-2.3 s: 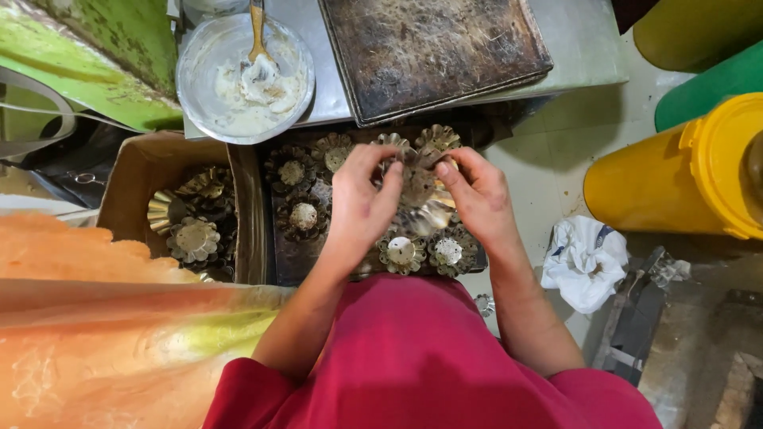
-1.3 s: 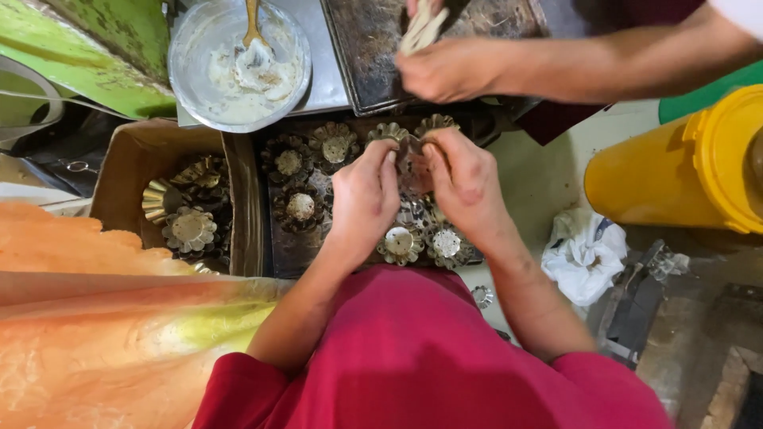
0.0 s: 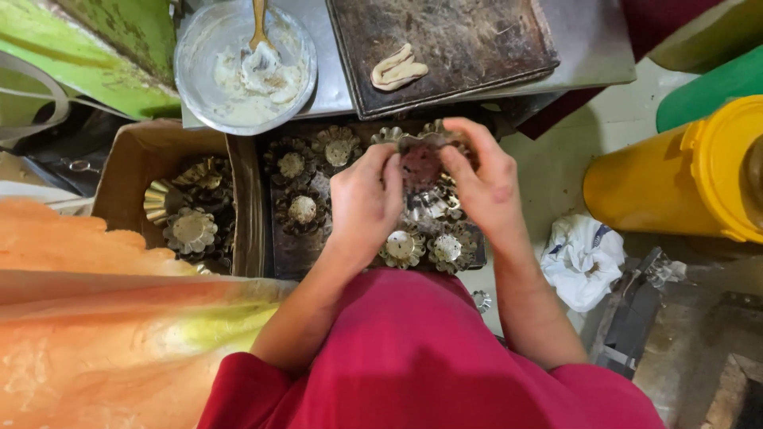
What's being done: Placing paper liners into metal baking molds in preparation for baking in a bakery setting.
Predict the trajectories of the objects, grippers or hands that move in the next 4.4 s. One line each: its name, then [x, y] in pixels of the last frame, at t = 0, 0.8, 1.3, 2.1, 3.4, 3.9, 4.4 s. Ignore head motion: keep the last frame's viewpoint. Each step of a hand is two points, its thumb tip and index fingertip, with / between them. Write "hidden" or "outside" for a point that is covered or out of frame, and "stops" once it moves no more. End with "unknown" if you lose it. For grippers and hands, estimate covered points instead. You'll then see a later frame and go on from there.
fluted metal mold: [421, 170] [430, 189] [428, 187] [433, 184] [427, 164] [422, 194] [420, 193]
left hand: [394, 158]/[403, 154] [404, 174]/[416, 169] [407, 173]/[415, 159] [407, 164]/[417, 161] [390, 167]/[400, 159] [397, 175]/[404, 174] [400, 183]/[405, 183]
right hand: [449, 150]/[447, 128] [445, 151]/[441, 156] [445, 149]/[439, 152] [453, 151]/[445, 148] [448, 149]/[454, 113] [426, 163]/[413, 165] [425, 165]/[421, 174]

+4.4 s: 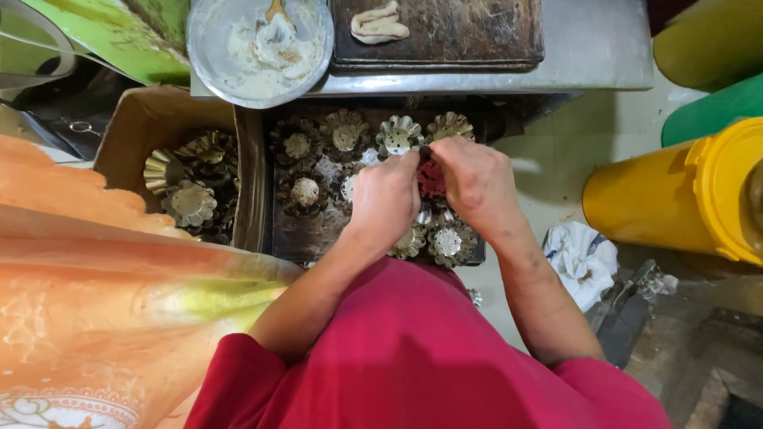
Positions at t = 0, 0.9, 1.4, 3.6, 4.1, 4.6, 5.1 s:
fluted metal mold: [430, 182] [457, 198] [455, 197] hidden [460, 187] stops
left hand: [411, 170]/[415, 172] [132, 231]/[127, 227] [212, 221]/[203, 226] unknown
right hand: [439, 154]/[434, 162] [429, 166]/[420, 161] [438, 165]/[427, 157] [402, 192]/[395, 180] [403, 187]/[393, 178] [415, 200]/[405, 191] [405, 195]/[394, 188]

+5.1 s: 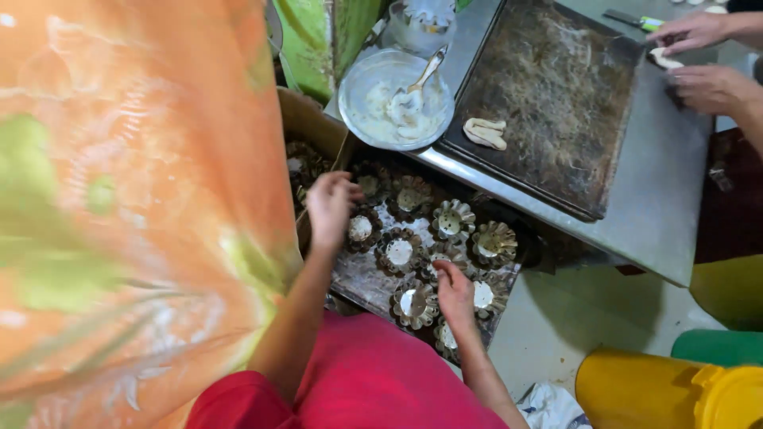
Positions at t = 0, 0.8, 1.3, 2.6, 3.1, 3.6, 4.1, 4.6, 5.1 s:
white paper liner: hidden hidden [439, 0] [315, 356] [301, 364] [375, 317] [418, 325] [457, 316] [531, 306]
left hand: [339, 182]/[347, 172] [437, 16]/[447, 8] [445, 7]/[439, 5] [274, 340]/[273, 346] [233, 366]/[247, 361] [254, 405]/[271, 378] [315, 399]/[327, 374] outside/[445, 366] [513, 421]/[513, 357]
right hand: [442, 272]/[434, 261] [472, 288]/[468, 280] [464, 271]/[458, 261] [334, 339]/[297, 336] [333, 343]/[309, 325] [416, 354]/[378, 282] [462, 352]/[426, 306] [500, 351]/[461, 292] [577, 337]/[546, 307]

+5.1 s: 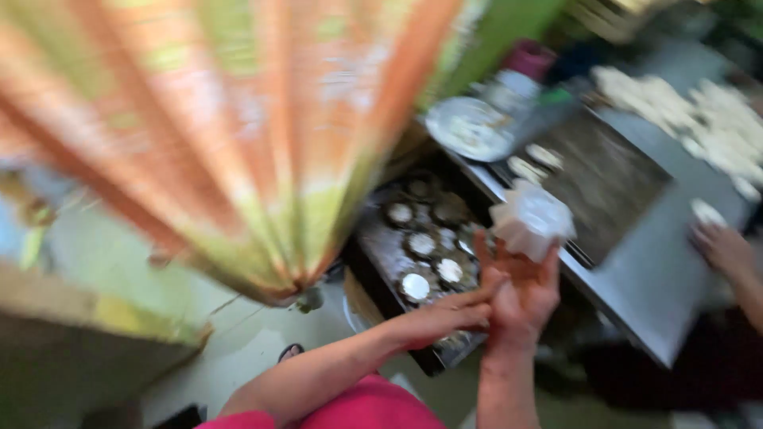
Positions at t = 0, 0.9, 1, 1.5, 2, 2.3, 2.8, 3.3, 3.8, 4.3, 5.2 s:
white paper liner: [533, 219] [655, 257] [643, 244] [550, 255] [534, 259] [530, 214] [497, 115] [501, 118] [488, 120] [518, 186] [523, 191]
white paper liner: hidden hidden hidden [524, 83] [519, 91] [525, 85] [463, 77] [445, 109] [471, 128] [480, 89] [486, 117]
left hand: [489, 312]/[504, 284] [552, 334]/[576, 333] [533, 295]/[552, 301] [512, 99]/[519, 95] [510, 97]/[512, 98] [520, 89]/[517, 84] [447, 77]/[441, 77] [430, 100]/[428, 105] [464, 112]/[460, 117] [489, 106]/[485, 104] [490, 198]/[496, 203]
right hand: [560, 249]/[543, 225] [664, 294]/[667, 283] [649, 276]/[652, 271] [561, 273]/[564, 275] [546, 274]/[547, 274] [539, 228]/[537, 227] [478, 137]/[479, 140] [504, 132]/[503, 136] [485, 147]/[484, 138] [529, 208]/[527, 204] [501, 212]/[507, 199]

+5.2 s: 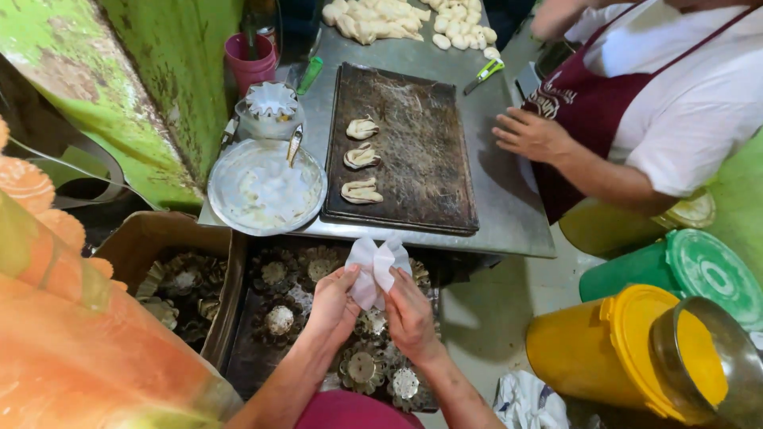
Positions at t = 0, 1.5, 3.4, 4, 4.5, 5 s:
fluted metal mold: hidden hidden [159, 317] [169, 314] [239, 310] [320, 377]
fluted metal mold: hidden hidden hidden hidden [195, 268] [256, 361]
white paper liner: [391, 262] [415, 365] [416, 378] stops
white paper liner: [362, 269] [363, 347] [373, 358] stops
left hand: [357, 268]/[365, 266] [379, 366]/[383, 355] [62, 330]/[59, 316] [191, 305]/[188, 288] [217, 301]/[223, 304] [290, 386]/[277, 381]
right hand: [387, 296]/[380, 276] [422, 395]/[413, 382] [377, 356]/[371, 347] [350, 356]/[344, 349] [346, 347]/[342, 319] [327, 367]/[324, 356]

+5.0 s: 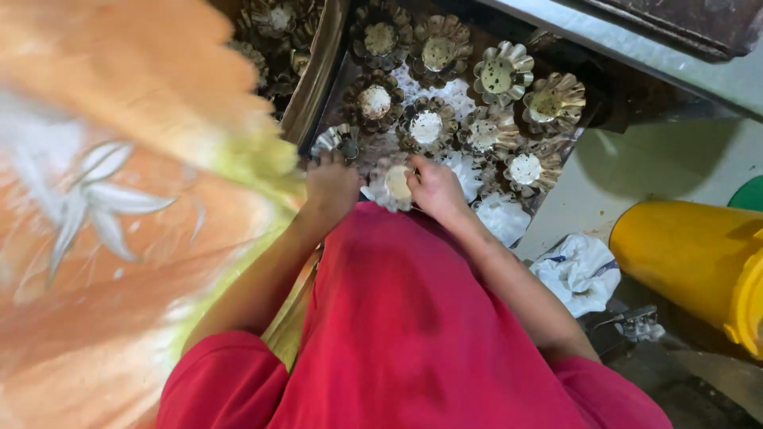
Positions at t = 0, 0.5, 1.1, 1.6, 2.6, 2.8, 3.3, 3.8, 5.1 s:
fluted metal mold: [395, 182] [394, 165] [396, 172] [398, 173] [398, 173] [398, 173] [398, 173] [398, 173] hidden
fluted metal mold: [335, 144] [347, 145] [351, 146] [349, 148] [345, 152] [345, 152] [345, 152] [345, 152] hidden
white paper liner: hidden hidden outside outside [490, 52] [523, 36] outside outside [392, 166]
white paper liner: hidden hidden hidden outside outside outside outside outside [347, 149]
left hand: [363, 182]/[352, 173] [364, 178]/[356, 166] [360, 175]/[353, 154] [383, 138]/[374, 131] outside outside outside outside [351, 177]/[350, 177]
right hand: [406, 179]/[405, 165] [396, 186]/[394, 165] [390, 196]/[389, 171] [458, 179]/[462, 156] [555, 46]/[537, 21] [586, 26]/[572, 3] outside outside [397, 195]/[388, 187]

